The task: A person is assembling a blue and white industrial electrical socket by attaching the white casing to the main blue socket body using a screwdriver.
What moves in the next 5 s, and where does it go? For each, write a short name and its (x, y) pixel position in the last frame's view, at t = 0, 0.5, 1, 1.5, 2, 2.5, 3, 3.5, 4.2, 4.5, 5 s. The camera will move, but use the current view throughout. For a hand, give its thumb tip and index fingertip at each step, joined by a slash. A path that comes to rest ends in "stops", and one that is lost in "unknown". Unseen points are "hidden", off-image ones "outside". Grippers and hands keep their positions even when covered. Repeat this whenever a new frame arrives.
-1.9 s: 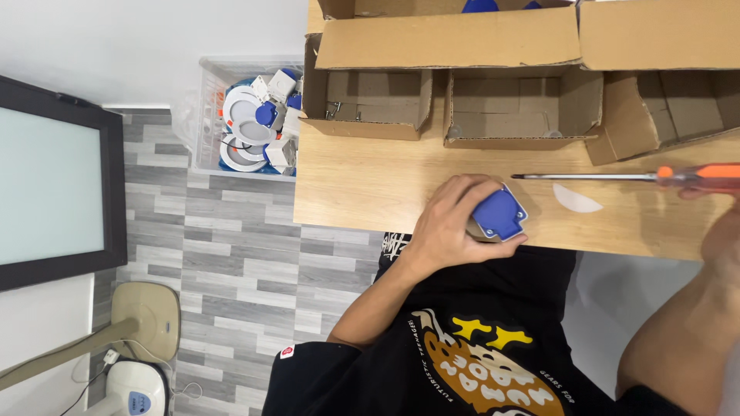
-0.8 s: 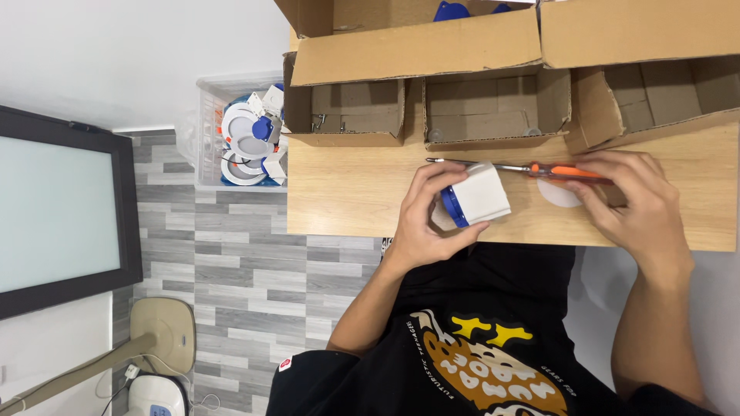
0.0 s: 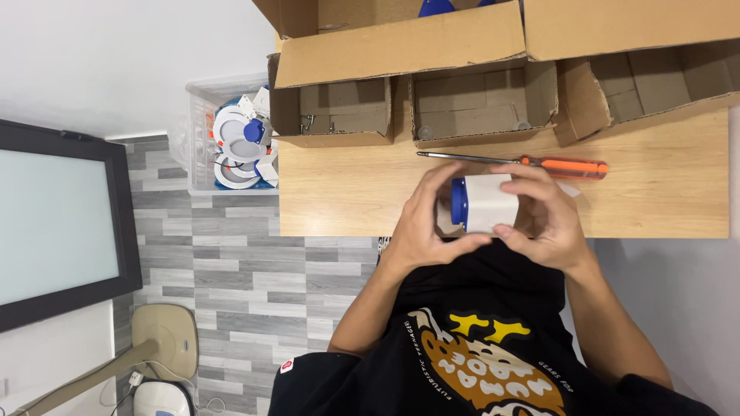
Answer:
left hand: (492, 242)/(461, 163) (480, 233)/(478, 190) (477, 233)/(473, 177) (492, 250)/(470, 167) (480, 231)/(474, 194) (479, 228)/(477, 181) (486, 240)/(487, 201) (479, 238)/(475, 190) (484, 240)/(476, 191) (483, 231)/(482, 197) (483, 244)/(479, 195)
right hand: (488, 227)/(500, 185) (499, 211)/(502, 161) (497, 235)/(503, 187) (492, 229)/(503, 185) (516, 237)/(504, 161) (492, 238)/(499, 204) (498, 234)/(511, 171) (507, 244)/(519, 162) (499, 249)/(511, 167) (500, 229)/(501, 174) (499, 248)/(506, 174)

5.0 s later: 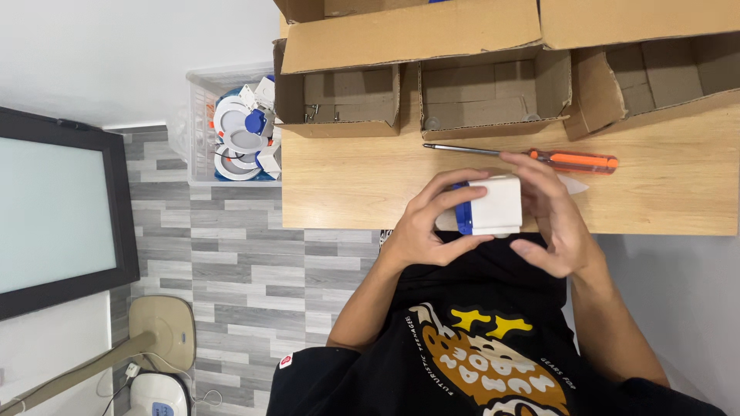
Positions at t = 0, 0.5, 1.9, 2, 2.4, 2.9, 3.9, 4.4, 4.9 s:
assembled blue and white socket: (488, 206) (486, 209) (436, 222) (406, 224) (154, 179) (257, 139) hidden hidden hidden
left hand: (491, 238)/(489, 188) (490, 239)/(483, 174) (447, 242)/(431, 189) (419, 250)/(397, 194) (142, 193)/(131, 158) (257, 132)/(248, 131) outside (444, 10)/(425, 13) outside
right hand: (506, 243)/(517, 167) (502, 235)/(513, 189) (499, 229)/(507, 173) (498, 228)/(503, 176) (491, 224)/(491, 185) (495, 216)/(491, 188) (488, 228)/(484, 209) (496, 222)/(489, 208) (496, 219)/(490, 206)

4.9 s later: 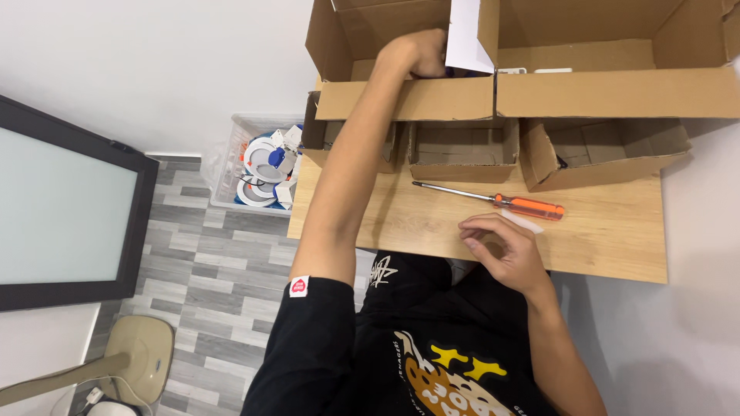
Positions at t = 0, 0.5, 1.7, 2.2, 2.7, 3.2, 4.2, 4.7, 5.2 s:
blue socket body with black core: hidden (411, 38) (470, 246) (468, 240) stops
black rubber gasket: hidden hidden hidden hidden (591, 204) (465, 255) (467, 226) stops
left hand: (443, 74)/(444, 66) (439, 58)/(432, 38) (486, 270)/(486, 224) (485, 263)/(478, 217) (480, 266)/(468, 211) (456, 256)/(457, 257) (459, 227)/(463, 231) stops
right hand: (467, 240)/(463, 228) (472, 239)/(469, 229) (582, 162)/(571, 163) (575, 155)/(578, 147) (598, 202)/(630, 192) (473, 255)/(479, 248) (477, 239)/(477, 235) (477, 240)/(476, 238) (477, 233)/(476, 232)

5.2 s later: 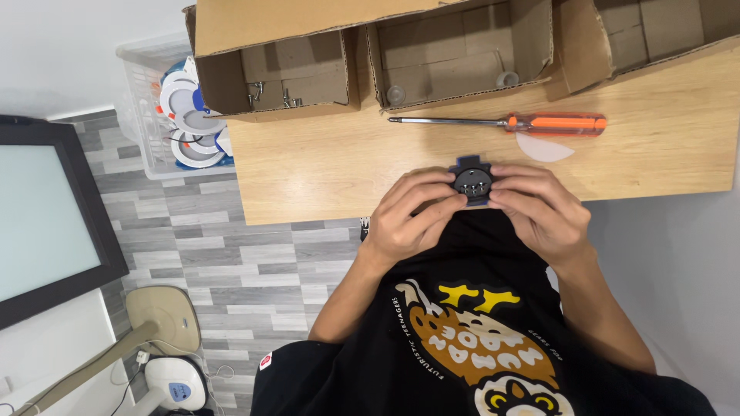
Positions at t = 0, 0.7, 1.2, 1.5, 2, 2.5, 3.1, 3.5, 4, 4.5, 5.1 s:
blue socket body with black core: (473, 184) (473, 185) (472, 185) (471, 187) (467, 189) (470, 189) (458, 176) (429, 166) (431, 159) (432, 161) (413, 164)
black rubber gasket: (473, 187) (473, 188) (472, 188) (471, 191) (467, 190) (471, 193) (461, 182) (433, 174) (435, 164) (437, 166) (416, 166)
left hand: (462, 196)/(468, 198) (455, 206)/(456, 201) (463, 219)/(455, 210) (483, 212)/(463, 158) (473, 204)/(455, 165) (474, 219)/(462, 178) (435, 182)/(433, 179) (413, 176)/(403, 185) (415, 169)/(406, 173) (416, 170)/(407, 173) (399, 173)/(388, 140)
right hand: (487, 189)/(485, 189) (495, 199)/(495, 196) (504, 202)/(496, 201) (510, 169)/(503, 163) (485, 173)/(482, 172) (491, 177)/(494, 171) (509, 149)/(512, 147) outside outside outside (624, 57)/outside

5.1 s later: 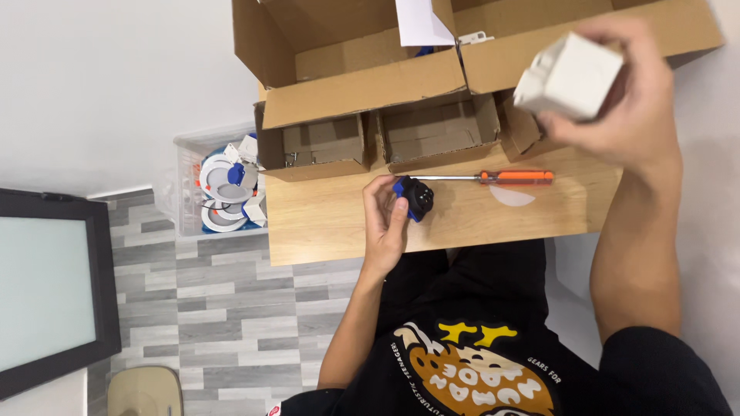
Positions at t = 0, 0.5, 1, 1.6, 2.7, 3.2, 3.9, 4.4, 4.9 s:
blue socket body with black core: (413, 198) (411, 193) (415, 219) (452, 223) stops
white socket casing: (569, 77) (491, 218) (454, 223) (457, 219) (455, 225) stops
small white cable grommet: (398, 154) (398, 154) (398, 154) (398, 154) (398, 154) hidden hidden (402, 161) (452, 165)
left hand: (403, 202)/(394, 180) (427, 220)/(399, 175) (436, 244)/(402, 198) (465, 242)/(455, 204) (465, 240)/(458, 211) (436, 214)/(439, 195) (408, 187)/(419, 182) (407, 187)/(420, 184) (416, 189)/(413, 173)
right hand: (543, 114)/(589, 39) (474, 244)/(508, 191) (431, 239)/(478, 228) (442, 246)/(479, 229) (441, 237)/(481, 230) (478, 247)/(482, 215) (396, 166)/(410, 165) (413, 159)/(408, 160) (457, 167)/(446, 163)

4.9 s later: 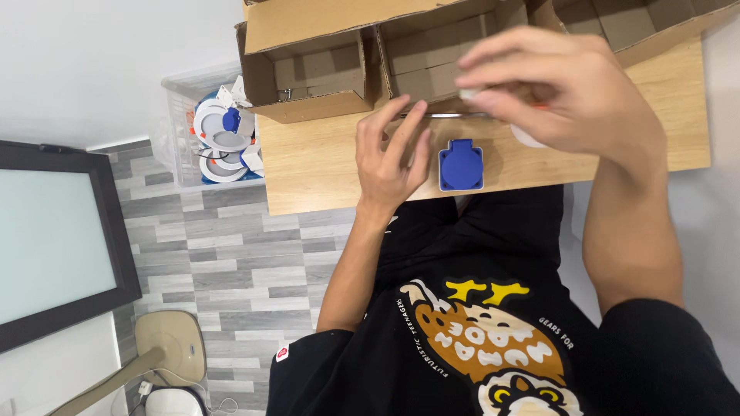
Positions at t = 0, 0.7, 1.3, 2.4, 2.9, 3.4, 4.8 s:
orange-handled screwdriver: (483, 114) (483, 114) (483, 114) (483, 114) (483, 114) (483, 114) (524, 107)
blue socket body with black core: (460, 165) (459, 169) (447, 178) (463, 218) (484, 225) (452, 188) (455, 174)
white socket casing: (460, 170) (457, 173) (448, 179) (467, 192) (481, 196) (453, 178) (457, 177)
small white cable grommet: (469, 92) (515, 152) (484, 168) (495, 197) (484, 182) (473, 167) hidden
left hand: (425, 127)/(422, 108) (479, 191)/(454, 160) (459, 199)/(453, 168) (470, 216)/(479, 220) (477, 224)/(503, 240) (461, 204)/(454, 184) (468, 188)/(456, 171)
right hand: (475, 94)/(463, 90) (518, 160)/(521, 144) (487, 174)/(485, 162) (492, 202)/(494, 190) (522, 186)/(494, 188) (540, 137)/(555, 127) (665, 93)/(597, 69)

